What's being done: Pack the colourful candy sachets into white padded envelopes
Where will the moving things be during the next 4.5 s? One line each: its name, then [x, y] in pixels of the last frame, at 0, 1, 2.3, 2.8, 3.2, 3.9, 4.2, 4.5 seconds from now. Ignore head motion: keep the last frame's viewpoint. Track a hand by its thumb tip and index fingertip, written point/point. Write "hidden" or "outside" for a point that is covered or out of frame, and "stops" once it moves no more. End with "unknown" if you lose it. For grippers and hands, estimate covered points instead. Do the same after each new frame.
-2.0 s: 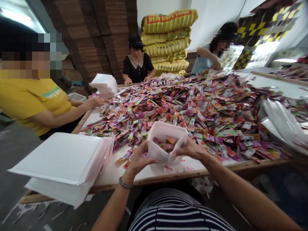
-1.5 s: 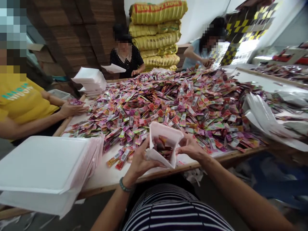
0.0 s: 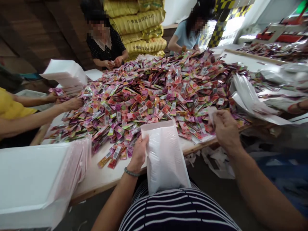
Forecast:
white padded envelope: [165, 159] [168, 164] [167, 171] [174, 147] outside hidden hidden hidden
left hand: [151, 134]/[151, 132] [150, 148]/[155, 143] [148, 154]/[147, 160] [150, 146]/[149, 144] unknown
right hand: [209, 117]/[208, 118] [176, 145]/[172, 146] [153, 157]/[147, 158] [173, 132]/[174, 131] outside/[251, 31] [142, 153]/[138, 146] [145, 155]/[139, 153] [144, 159]/[144, 159]

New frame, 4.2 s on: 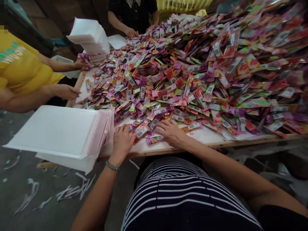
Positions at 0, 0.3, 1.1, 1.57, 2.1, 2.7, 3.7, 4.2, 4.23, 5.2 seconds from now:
bunch of purple and orange candy sachets: [147, 130] [147, 133] [149, 128] [156, 124] [183, 119] [196, 121] [171, 122] [157, 124] [157, 126] [158, 114]
left hand: [137, 134]/[132, 125] [139, 138]/[138, 134] [148, 134]/[146, 131] [159, 133]/[161, 131] [137, 137]/[139, 135] [151, 142]/[154, 140] [148, 133]/[144, 132] [145, 129]/[141, 129] [145, 129]/[141, 129] unknown
right hand: [162, 135]/[155, 132] [161, 139]/[159, 138] [158, 123]/[159, 117] [150, 129]/[153, 125] [180, 125]/[184, 124] [184, 124]/[189, 122] [173, 127]/[172, 128] [166, 123]/[165, 125] [166, 124]/[164, 126] [147, 127]/[150, 108]

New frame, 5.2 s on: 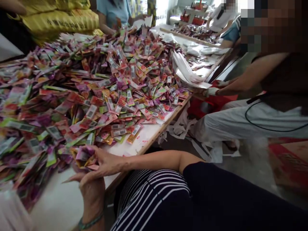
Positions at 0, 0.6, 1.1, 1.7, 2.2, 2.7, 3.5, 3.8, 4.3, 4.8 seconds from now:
white padded envelope: hidden hidden hidden [64, 188] [54, 191] [61, 185] [58, 208] [56, 213] [36, 218] outside
bunch of purple and orange candy sachets: [86, 158] [107, 168] [107, 170] [118, 162] [112, 166] [109, 168] [102, 172] [109, 166] outside hidden
right hand: [72, 189]/[71, 157] [99, 183]/[109, 173] [97, 182]/[106, 169] [123, 163]/[112, 163] [112, 170]/[111, 168] unknown

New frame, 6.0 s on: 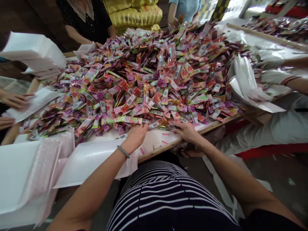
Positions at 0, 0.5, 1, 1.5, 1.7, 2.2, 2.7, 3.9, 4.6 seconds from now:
bunch of colourful candy sachets: hidden hidden [147, 128] [150, 140] [155, 138] [143, 140] [149, 138] [146, 140] [150, 139]
left hand: [141, 131]/[147, 128] [153, 131]/[156, 131] [159, 126]/[155, 130] [156, 128]/[152, 133] [164, 129]/[161, 131] [146, 131]/[145, 132] [156, 132]/[154, 131] [149, 133]/[146, 134] [153, 134]/[154, 130]
right hand: [173, 129]/[171, 128] [176, 126]/[176, 124] [151, 138]/[149, 140] [184, 118]/[179, 116] [175, 130]/[170, 130] [168, 105]/[171, 101] [178, 108]/[178, 111] [171, 105]/[172, 106] [158, 139]/[161, 143]

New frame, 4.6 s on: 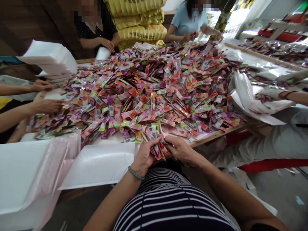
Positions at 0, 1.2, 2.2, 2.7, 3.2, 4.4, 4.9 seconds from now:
white padded envelope: [100, 165] [100, 165] [108, 167] [112, 150] [108, 141] [134, 134] [143, 139]
bunch of colourful candy sachets: [156, 144] [156, 138] [138, 144] [115, 125] hidden hidden hidden
right hand: [164, 144]/[167, 148] [151, 138]/[151, 136] [141, 153]/[136, 151] [119, 137]/[103, 126] unknown

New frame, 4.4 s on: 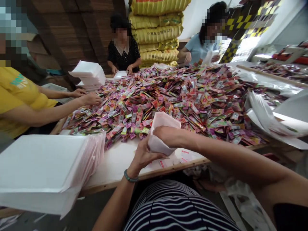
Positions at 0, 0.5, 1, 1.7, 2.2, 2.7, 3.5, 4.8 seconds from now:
white padded envelope: [163, 135] [171, 140] [174, 136] [187, 163] [193, 163] [189, 156] [188, 159] [186, 166]
left hand: [167, 158]/[159, 141] [171, 159]/[165, 144] [167, 140]/[165, 140] [174, 136]/[172, 130] [180, 136]/[178, 130] [175, 135]/[173, 134] [170, 142]/[172, 139] unknown

